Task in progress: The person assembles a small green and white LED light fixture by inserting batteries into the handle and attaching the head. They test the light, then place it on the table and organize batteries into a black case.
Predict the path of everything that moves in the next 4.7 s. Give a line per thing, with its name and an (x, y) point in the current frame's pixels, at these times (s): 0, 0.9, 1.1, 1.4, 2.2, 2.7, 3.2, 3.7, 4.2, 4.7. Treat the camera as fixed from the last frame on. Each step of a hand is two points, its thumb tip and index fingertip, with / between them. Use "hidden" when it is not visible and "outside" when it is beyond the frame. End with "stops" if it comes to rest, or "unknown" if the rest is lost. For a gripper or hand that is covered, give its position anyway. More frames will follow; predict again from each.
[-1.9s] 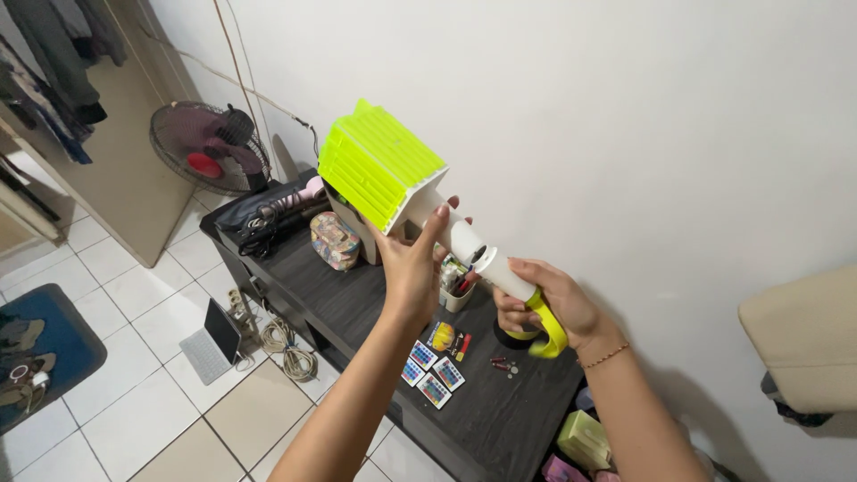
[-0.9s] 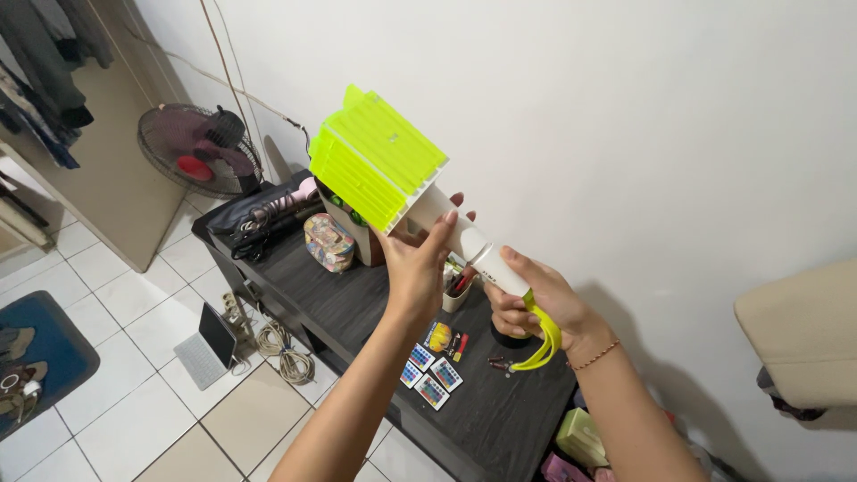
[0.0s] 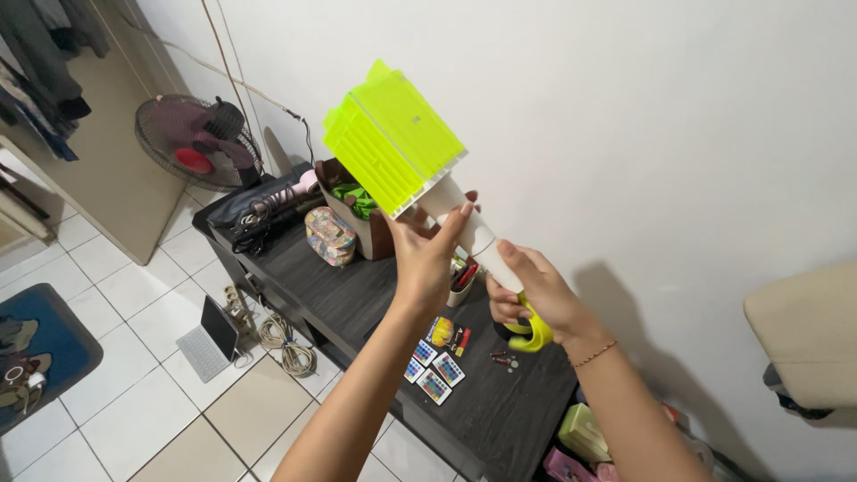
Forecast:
green and white light stick head: (400, 149) (409, 136) (404, 147) (411, 171) (435, 174) (432, 184) (429, 183) (425, 184) stops
white handle with green strap: (502, 266) (501, 268) (494, 271) (481, 269) (485, 290) (483, 295) stops
left hand: (465, 209)/(411, 176) (475, 208)/(485, 196) (469, 211)/(476, 201) (472, 223)/(405, 183) (460, 233)/(436, 189) (455, 240)/(430, 193) (453, 237)/(428, 193) (449, 239)/(419, 189) stops
right hand: (505, 239)/(485, 274) (513, 236)/(482, 273) (501, 242)/(468, 275) (463, 271)/(462, 258) (496, 263)/(466, 292) (492, 268)/(462, 299) (489, 268)/(461, 298) stops

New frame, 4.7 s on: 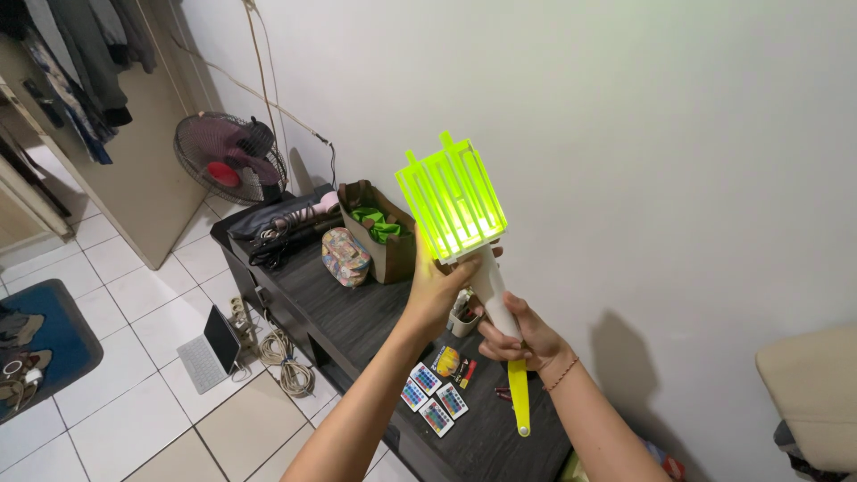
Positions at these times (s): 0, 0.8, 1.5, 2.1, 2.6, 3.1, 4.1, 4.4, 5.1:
green and white light stick head: (454, 208) (444, 223) (494, 282) (519, 288) (525, 284) (525, 270) (524, 314) (513, 319) (504, 334)
white handle with green strap: (502, 316) (504, 317) (529, 348) (539, 348) (546, 328) (547, 322) (550, 327) (535, 333) (524, 335)
left hand: (477, 258)/(447, 214) (492, 275)/(476, 244) (510, 339)/(502, 326) (524, 350)/(516, 340) (533, 340)/(518, 324) (530, 323)/(521, 311) (513, 377)/(490, 343) (504, 375)/(487, 352) (494, 382)/(476, 359)
right hand: (509, 291)/(480, 319) (502, 300)/(481, 322) (507, 368)/(502, 381) (512, 383)/(511, 385) (523, 368)/(519, 355) (523, 363)/(523, 359) (530, 356)/(533, 343) (516, 363)/(516, 349) (510, 365)/(514, 359)

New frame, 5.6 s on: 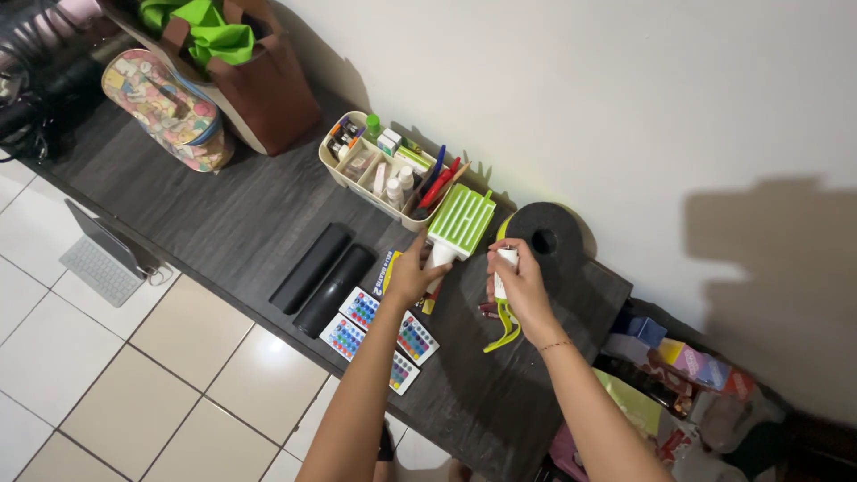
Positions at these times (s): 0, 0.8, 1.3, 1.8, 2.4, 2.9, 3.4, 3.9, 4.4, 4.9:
green and white light stick head: (458, 226) (443, 238) stops
white handle with green strap: (505, 270) (467, 298) (462, 283) (452, 286) (443, 292) stops
black cylindrical battery holder: hidden (419, 292) (390, 291) (381, 291) (392, 310) (393, 314) (411, 302) (405, 302) (406, 301) (358, 304)
left hand: (450, 268)/(426, 225) (402, 268)/(409, 273) (380, 279)/(389, 262) (377, 289)/(384, 263) (375, 300)/(402, 261) (388, 308)/(402, 264) (407, 316)/(415, 281) (398, 320)/(412, 287) (404, 310)/(410, 281) (348, 296)/(350, 270)
right hand: (491, 256)/(492, 251) (449, 316)/(457, 294) (446, 288)/(473, 267) (449, 291)/(468, 263) (404, 321)/(403, 281) (397, 345)/(404, 296) (432, 288)/(415, 281) (424, 288)/(404, 288) (420, 283)/(399, 285) (500, 265)/(475, 276)

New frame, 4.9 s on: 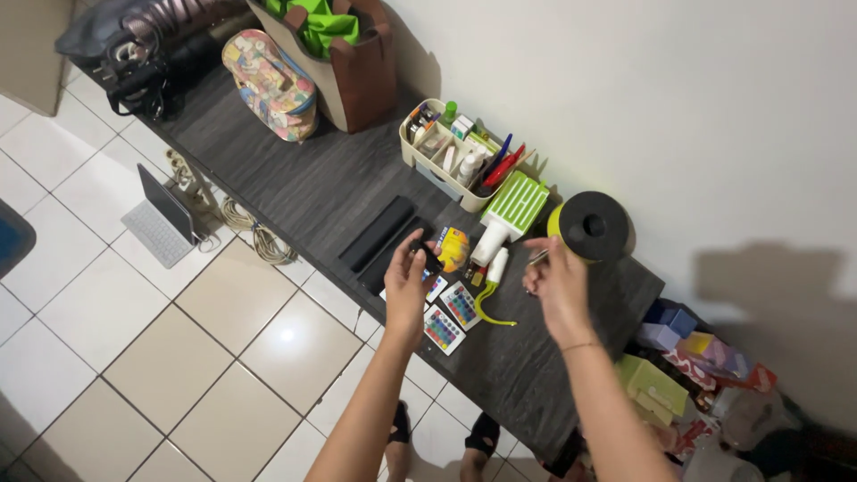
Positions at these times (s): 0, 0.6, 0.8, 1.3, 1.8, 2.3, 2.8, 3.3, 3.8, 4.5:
black cylindrical battery holder: (427, 260) (445, 291) (454, 300) (477, 269) (510, 287) (500, 282) (440, 279) (473, 289) (489, 282) (507, 290)
dark red AAA battery: hidden hidden (520, 298) (520, 275) (547, 289) (537, 290) (490, 279) hidden hidden hidden
dark red AAA battery: (537, 258) (528, 295) (540, 286) hidden hidden hidden hidden hidden hidden hidden
left hand: (421, 250)/(422, 231) (439, 282)/(446, 271) (449, 289)/(460, 279) (504, 272)/(503, 248) (538, 292)/(545, 277) (533, 287)/(532, 276) (451, 277)/(442, 263) (468, 286)/(473, 269) (501, 291)/(499, 262) (509, 296)/(513, 275)
right hand: (555, 239)/(529, 249) (511, 301)/(520, 290) (507, 301)/(512, 288) (518, 285)/(530, 251) (549, 302)/(588, 258) (547, 293)/(567, 256) (482, 286)/(499, 273) (490, 281)/(494, 273) (502, 289)/(499, 281) (517, 286)/(514, 285)

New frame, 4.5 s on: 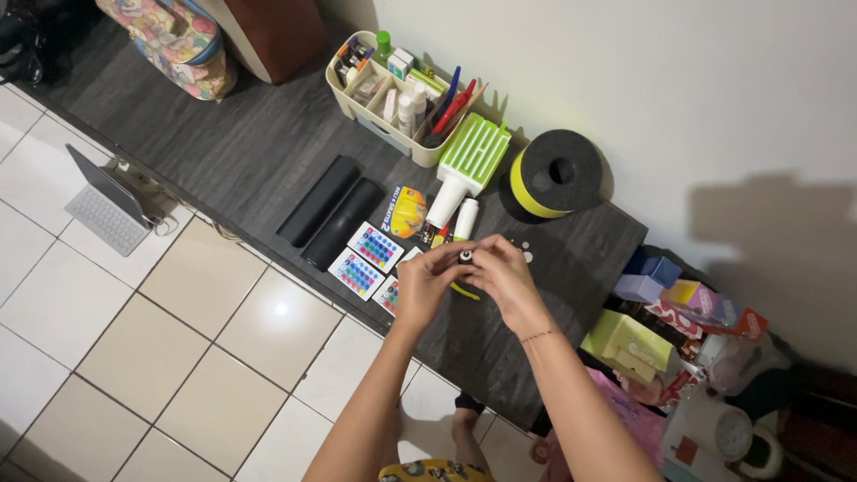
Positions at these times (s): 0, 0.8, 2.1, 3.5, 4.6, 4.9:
black cylindrical battery holder: (465, 258) (430, 254) (435, 259) (448, 284) (428, 253) (415, 244)
dark red AAA battery: hidden (489, 266) (488, 222) (488, 222) (488, 222) hidden
black and gold AAA battery: hidden hidden (443, 264) (471, 261) stops
left hand: (466, 266)/(469, 242) (450, 254)/(445, 237) (430, 249)/(429, 233) (451, 274)/(459, 266) (436, 255)/(434, 242) (425, 245)/(416, 229)
right hand: (477, 252)/(475, 251) (484, 245)/(486, 254) (457, 269)/(445, 252) (452, 303)/(449, 259) (482, 275)/(493, 269) (465, 235)/(483, 237)

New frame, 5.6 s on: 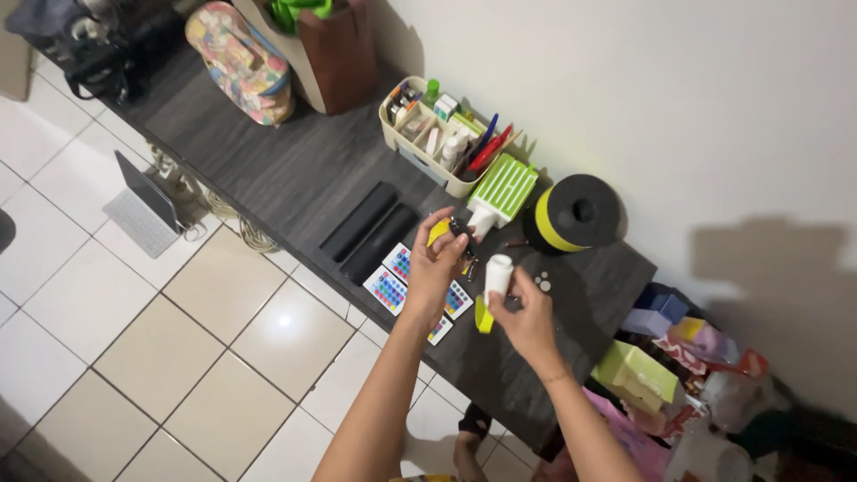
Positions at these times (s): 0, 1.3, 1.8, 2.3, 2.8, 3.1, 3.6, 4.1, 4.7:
green and white light stick head: (502, 191) (496, 190) (519, 167) (464, 105) (420, 67) (414, 58) (411, 22) outside (444, 21)
white handle with green strap: (498, 278) (528, 243) (563, 267) (601, 309) (611, 335) (625, 344) (651, 372) (664, 381) (631, 359)
black cylindrical battery holder: (461, 233) (530, 229) (560, 252) (566, 262) hidden hidden hidden hidden hidden
left hand: (463, 238)/(451, 211) (491, 234)/(464, 216) (528, 220)/(514, 216) (534, 191)/(540, 191) (533, 174)/(537, 168) (533, 174)/(549, 173) (540, 173)/(560, 158) (572, 181)/(559, 160) (564, 195)/(547, 180)
right hand: (490, 293)/(496, 278) (522, 254)/(515, 238) (547, 278)/(540, 267) (561, 314)/(591, 266) (572, 329)/(583, 272) (602, 334)/(565, 312) (640, 340)/(558, 330) (671, 323)/(580, 349) (631, 305)/(568, 332)

